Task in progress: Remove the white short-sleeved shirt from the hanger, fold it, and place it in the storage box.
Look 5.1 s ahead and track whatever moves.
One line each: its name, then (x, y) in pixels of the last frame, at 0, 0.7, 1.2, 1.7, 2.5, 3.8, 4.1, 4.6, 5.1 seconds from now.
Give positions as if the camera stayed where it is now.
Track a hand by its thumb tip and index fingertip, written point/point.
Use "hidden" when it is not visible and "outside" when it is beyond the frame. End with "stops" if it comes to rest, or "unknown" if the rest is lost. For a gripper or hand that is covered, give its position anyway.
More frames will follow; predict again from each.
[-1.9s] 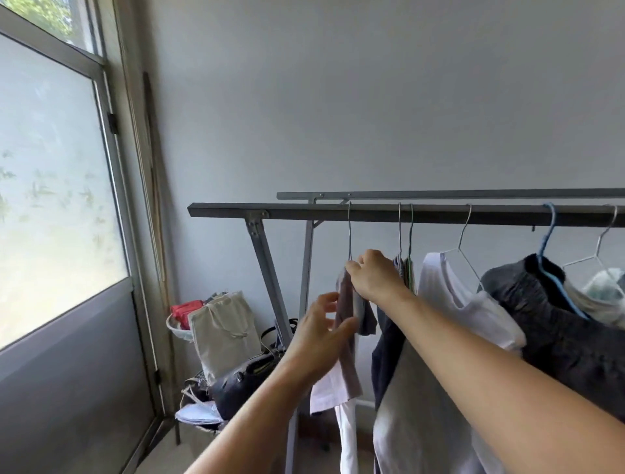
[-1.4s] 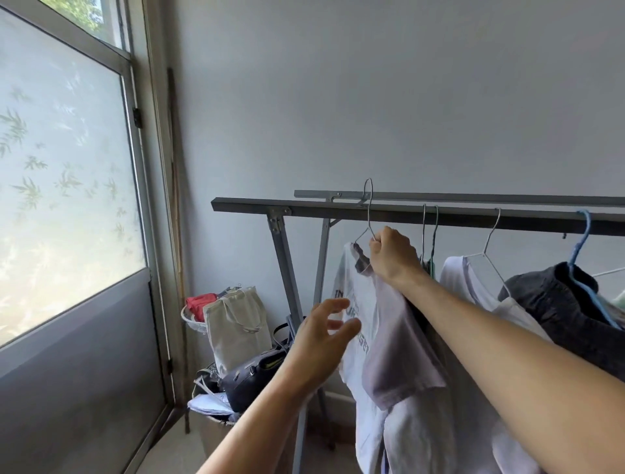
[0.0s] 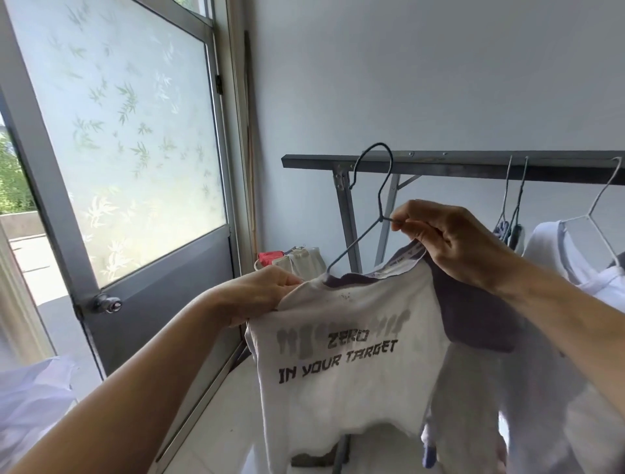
white T-shirt with purple sleeves: (352, 352) (345, 347) (348, 324) (338, 349) (231, 328) (299, 378) (301, 375) (295, 344) (319, 364)
dark gray wire hanger: (381, 223) (408, 186) (408, 178) (477, 162) (384, 196) (389, 215) stops
left hand: (313, 298)/(309, 315) (271, 244)/(272, 284) (263, 240)/(273, 258) (264, 251)/(263, 275) (242, 266)/(241, 286) (324, 284)/(319, 263) (284, 349)/(276, 335) (187, 255)/(209, 255) (313, 249)/(299, 242)
right hand: (398, 228)/(387, 230) (420, 205)/(415, 207) (426, 197)/(415, 200) (446, 182)/(444, 182) (392, 196)/(384, 207) (327, 248)/(305, 254) (354, 243)/(338, 245) (358, 246)/(350, 245) (318, 257)/(306, 253)

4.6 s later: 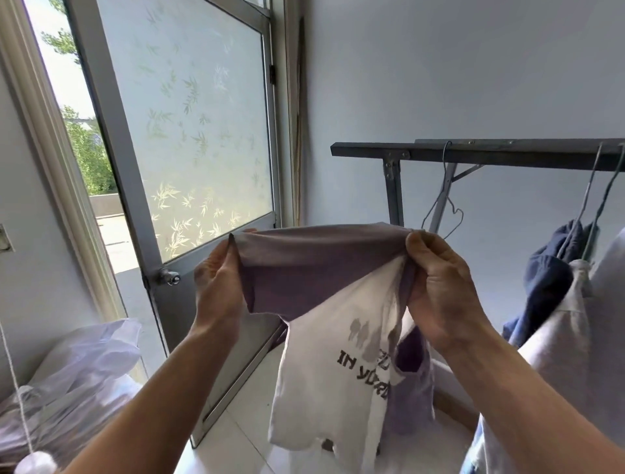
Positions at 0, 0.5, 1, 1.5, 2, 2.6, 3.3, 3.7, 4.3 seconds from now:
white T-shirt with purple sleeves: (337, 327) (360, 349) (368, 344) (356, 357) (333, 347) (374, 365) (368, 367) (373, 377) (371, 351)
left hand: (241, 235)/(261, 235) (361, 236)/(346, 229) (359, 244)/(361, 247) (346, 222)/(345, 234) (317, 240)/(323, 239) (333, 276)/(321, 291) (356, 259)/(349, 262) (355, 256)/(352, 257) (307, 232)/(297, 241)
right hand: (408, 236)/(399, 234) (365, 244)/(353, 240) (382, 239)/(370, 238) (377, 260)/(364, 287) (417, 267)/(409, 263) (416, 265)/(423, 260) (359, 245)/(360, 258) (364, 251)/(356, 259) (418, 268)/(421, 265)

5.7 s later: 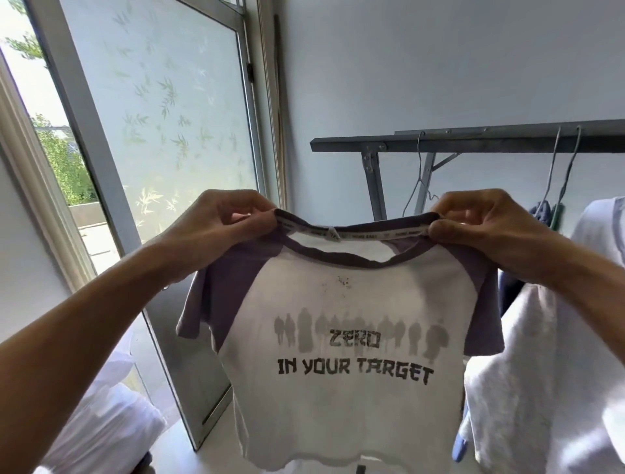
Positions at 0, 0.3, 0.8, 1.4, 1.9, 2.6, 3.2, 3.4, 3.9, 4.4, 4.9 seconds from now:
white T-shirt with purple sleeves: (347, 342) (346, 348) (354, 339) (339, 377) (342, 356) (371, 380) (349, 359) (325, 346) (339, 337) (342, 318) (325, 336)
left hand: (282, 213)/(282, 224) (285, 219)/(281, 246) (276, 220)/(277, 243) (289, 280)/(284, 288) (347, 256)/(345, 275) (326, 241)/(343, 261) (363, 246)/(338, 260) (365, 240)/(333, 250) (319, 227)/(304, 235) (329, 158)/(331, 191) (349, 177)/(352, 201)
right hand: (432, 231)/(427, 233) (419, 230)/(431, 245) (425, 225)/(432, 241) (409, 260)/(413, 271) (351, 253)/(365, 270) (344, 269)/(343, 270) (376, 278)/(366, 268) (391, 297)/(383, 297) (423, 264)/(423, 264) (420, 231)/(406, 238) (406, 231)/(397, 232)

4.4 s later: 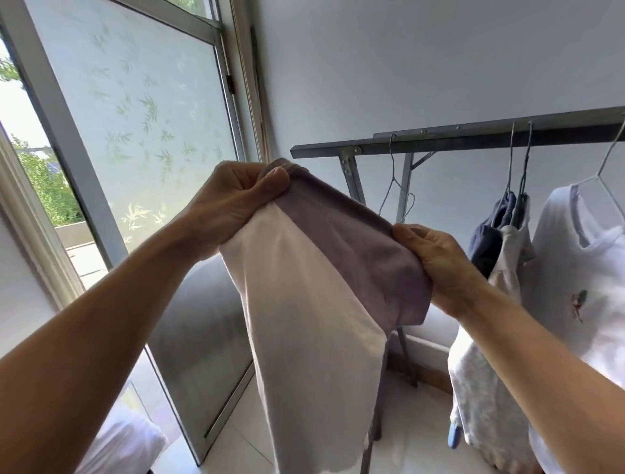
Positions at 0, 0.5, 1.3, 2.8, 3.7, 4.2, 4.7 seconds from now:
white T-shirt with purple sleeves: (322, 313) (306, 330) (336, 346) (328, 357) (334, 349) (336, 341) (346, 337)
left hand: (297, 166)/(303, 196) (317, 182)/(324, 203) (246, 207)/(306, 236) (263, 263)/(285, 282) (284, 270)/(301, 288) (294, 281)/(297, 270) (299, 324)/(310, 281)
right hand: (391, 227)/(380, 235) (379, 228)/(371, 230) (328, 287)/(324, 276) (345, 264)/(338, 275) (359, 286)/(350, 294) (369, 268)/(356, 275) (371, 272)/(359, 277)

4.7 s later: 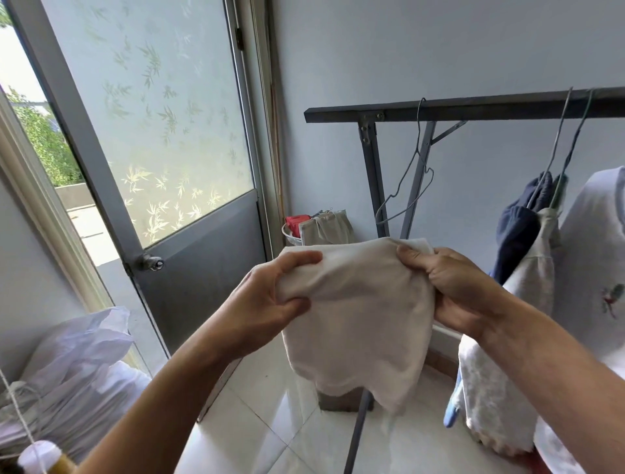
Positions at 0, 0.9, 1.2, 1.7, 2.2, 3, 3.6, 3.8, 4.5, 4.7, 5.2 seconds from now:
white T-shirt with purple sleeves: (359, 318) (327, 315) (336, 325) (319, 355) (350, 374) outside outside outside outside outside outside
left hand: (309, 301)/(324, 256) (285, 254)/(301, 277) (260, 255)/(309, 274) (253, 292)/(295, 311) (303, 348)/(307, 357) outside outside outside outside outside outside
right hand: (392, 250)/(377, 255) (383, 239)/(375, 247) (373, 228)/(383, 255) (370, 278)/(331, 326) (384, 344)/(371, 345) outside outside outside outside outside outside

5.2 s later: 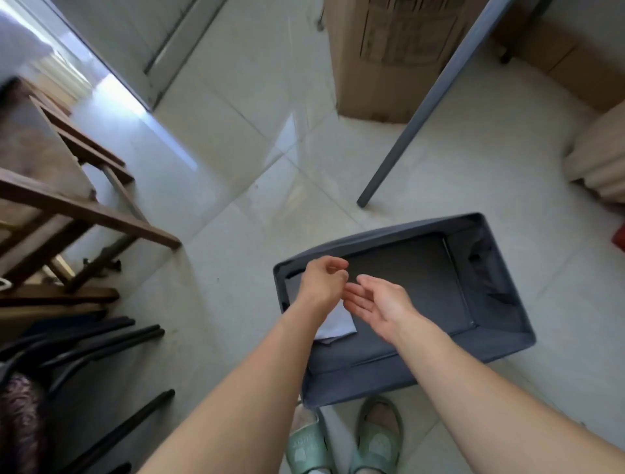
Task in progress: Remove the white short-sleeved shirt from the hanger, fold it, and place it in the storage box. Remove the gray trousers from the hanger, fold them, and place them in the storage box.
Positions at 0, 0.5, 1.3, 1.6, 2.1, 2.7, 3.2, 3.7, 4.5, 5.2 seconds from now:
left hand: (341, 272)/(347, 265) outside unknown
right hand: (359, 283)/(354, 280) outside unknown

